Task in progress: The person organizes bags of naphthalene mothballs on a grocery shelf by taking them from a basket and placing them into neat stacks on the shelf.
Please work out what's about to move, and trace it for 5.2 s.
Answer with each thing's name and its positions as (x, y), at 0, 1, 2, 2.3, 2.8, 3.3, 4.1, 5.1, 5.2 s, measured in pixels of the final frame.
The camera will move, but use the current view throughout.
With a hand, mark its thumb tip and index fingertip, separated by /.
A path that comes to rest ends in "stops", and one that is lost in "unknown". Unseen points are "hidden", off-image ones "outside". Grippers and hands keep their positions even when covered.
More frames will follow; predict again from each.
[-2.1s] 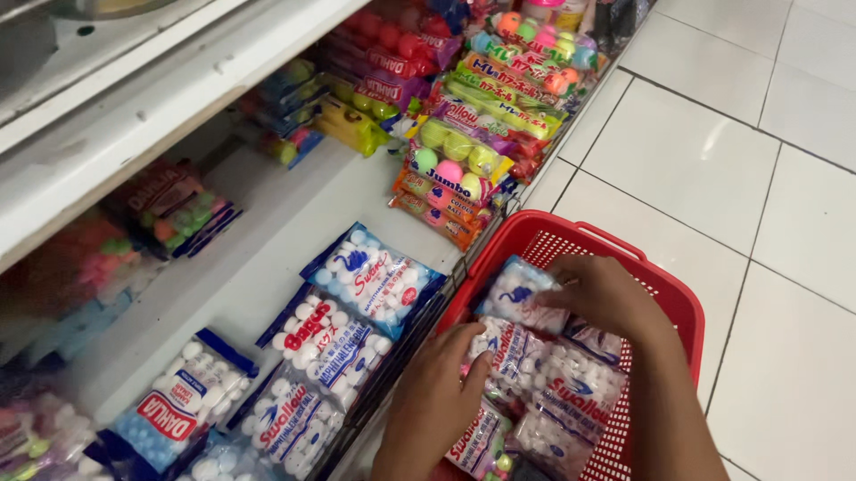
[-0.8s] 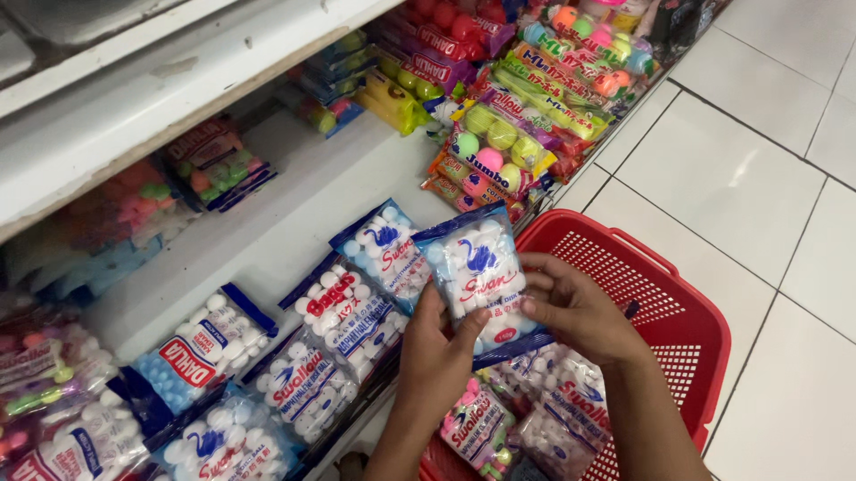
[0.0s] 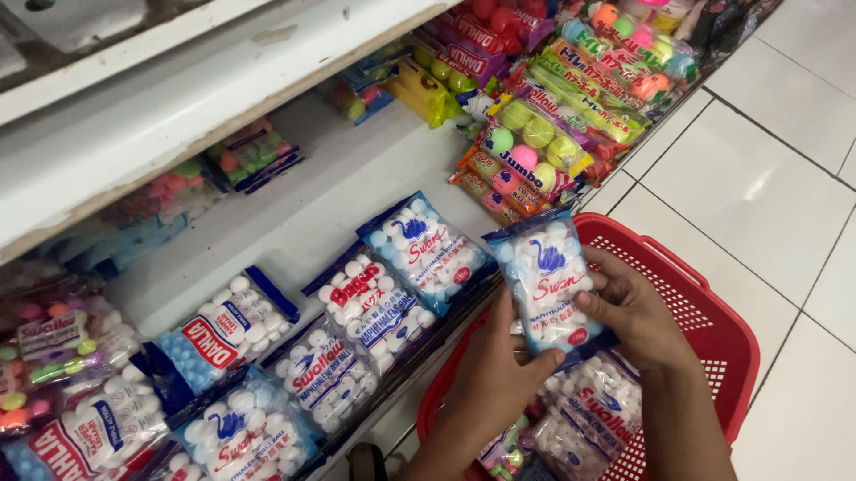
blue Swan mothball bag: (551, 286) (416, 237) (417, 235) (419, 235) (431, 234) stops
clear Swallow white mothball bag: (544, 346) (544, 346) (544, 346) (544, 346) (544, 346) (544, 346) (535, 350) (574, 340) (561, 333)
left hand: (562, 356)/(518, 269) (352, 275)/(351, 244) (335, 277)/(339, 242) (400, 280)/(417, 258) (438, 295)/(451, 271) (485, 305)/(496, 286) (510, 320)/(515, 302) (522, 308)/(528, 299) (547, 335)/(545, 311)
right hand: (575, 300)/(565, 252) (441, 232)/(436, 196) (452, 229)/(449, 204) (452, 231)/(450, 208) (560, 228)/(547, 210) (547, 354)/(544, 315) (545, 352)/(543, 336) (612, 338)/(600, 330) (605, 330)/(594, 312)

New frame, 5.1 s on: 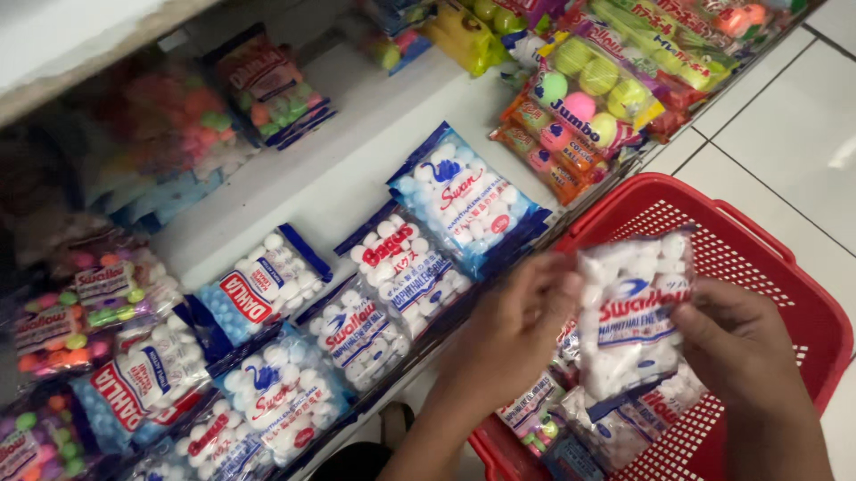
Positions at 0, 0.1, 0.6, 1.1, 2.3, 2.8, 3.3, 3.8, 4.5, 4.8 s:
clear Swallow white mothball bag: (634, 318) (618, 309) (574, 288) (579, 282) (467, 225) (333, 187) (331, 191) (343, 210) (334, 217) (325, 217)
left hand: (575, 279)/(580, 269) (606, 311)/(600, 283) (566, 296)/(565, 255) (576, 330)/(561, 257) (457, 246)/(452, 259) (348, 252)/(239, 219) (352, 242)/(281, 192) (333, 244)/(271, 196) (254, 253)/(208, 221) (269, 249)/(229, 211)
right hand: (674, 317)/(659, 307) (665, 308)/(653, 286) (621, 300)/(603, 277) (586, 340)/(589, 264) (519, 221)/(526, 155) (361, 147)/(344, 133) (337, 181)/(327, 184) (345, 188)/(330, 188) (349, 206)/(332, 187) (341, 197)/(332, 195)

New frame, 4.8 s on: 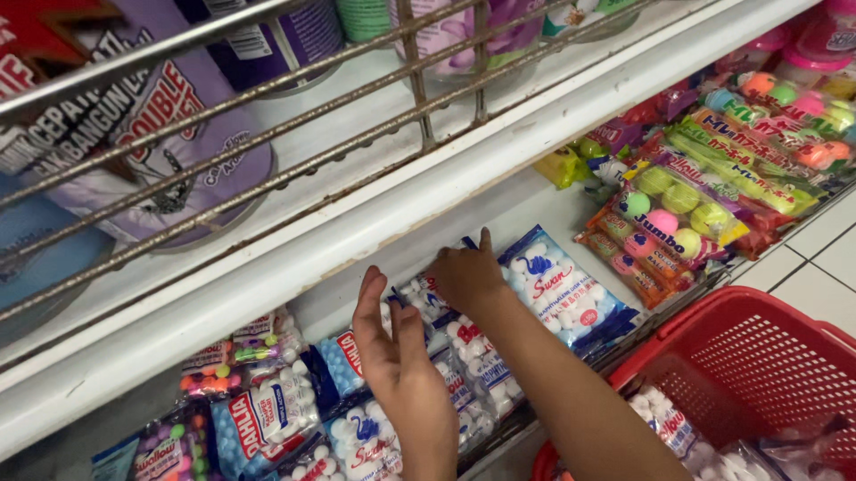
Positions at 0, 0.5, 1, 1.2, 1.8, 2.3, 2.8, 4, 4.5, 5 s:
clear Swallow white mothball bag: (425, 295) (444, 285) stops
clear Swallow white mothball bag: (662, 421) (662, 421) (662, 421) (662, 421) (645, 433) (691, 426) (735, 435) (737, 413) (698, 352) (572, 315)
left hand: (408, 314)/(383, 283) (535, 318)/(540, 298) (689, 405)/(697, 389) (695, 422)/(700, 409) (702, 435)/(708, 420) (695, 423)/(690, 390) (727, 440)/(658, 367) (748, 480)/(707, 421) (741, 444)/(687, 376) (522, 315)/(508, 294)
right hand: (441, 280)/(431, 277) (528, 330)/(513, 295) (744, 399)/(725, 377) (691, 416)/(683, 392) (650, 453)/(667, 415) (681, 440)/(710, 418) (721, 430)/(724, 396) (769, 405)/(762, 383) (739, 454)/(745, 353) (627, 349)/(638, 268)

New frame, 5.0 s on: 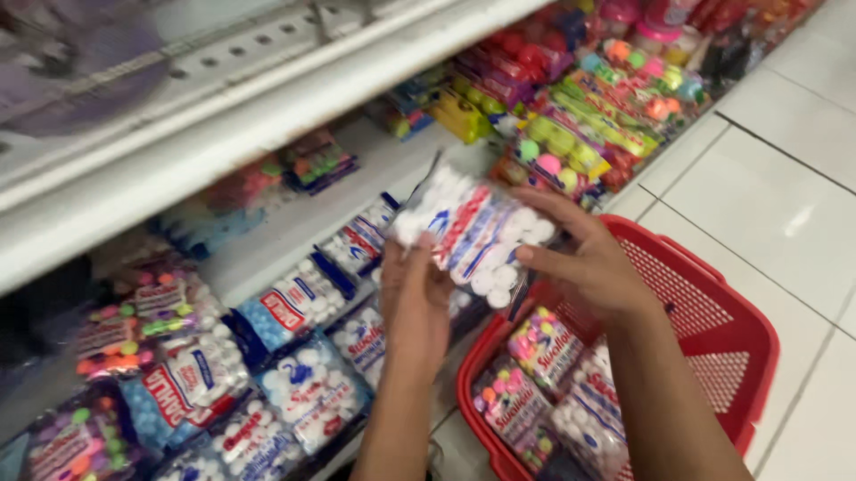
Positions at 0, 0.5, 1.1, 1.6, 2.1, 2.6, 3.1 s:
clear Swallow white mothball bag: (472, 234) (341, 211) (355, 210) (348, 224) (347, 234) (360, 223) (365, 223)
left hand: (430, 237)/(418, 224) (341, 232)/(307, 240) (338, 250)/(290, 226) (337, 251)/(297, 225) (340, 251)/(303, 226) (340, 252)/(307, 227) (355, 249)/(329, 224)
right hand: (514, 254)/(521, 190) (382, 213)/(404, 184) (369, 197)/(380, 167) (377, 213)/(372, 171) (380, 234)/(369, 197) (343, 254)/(333, 228) (351, 260)/(339, 222)

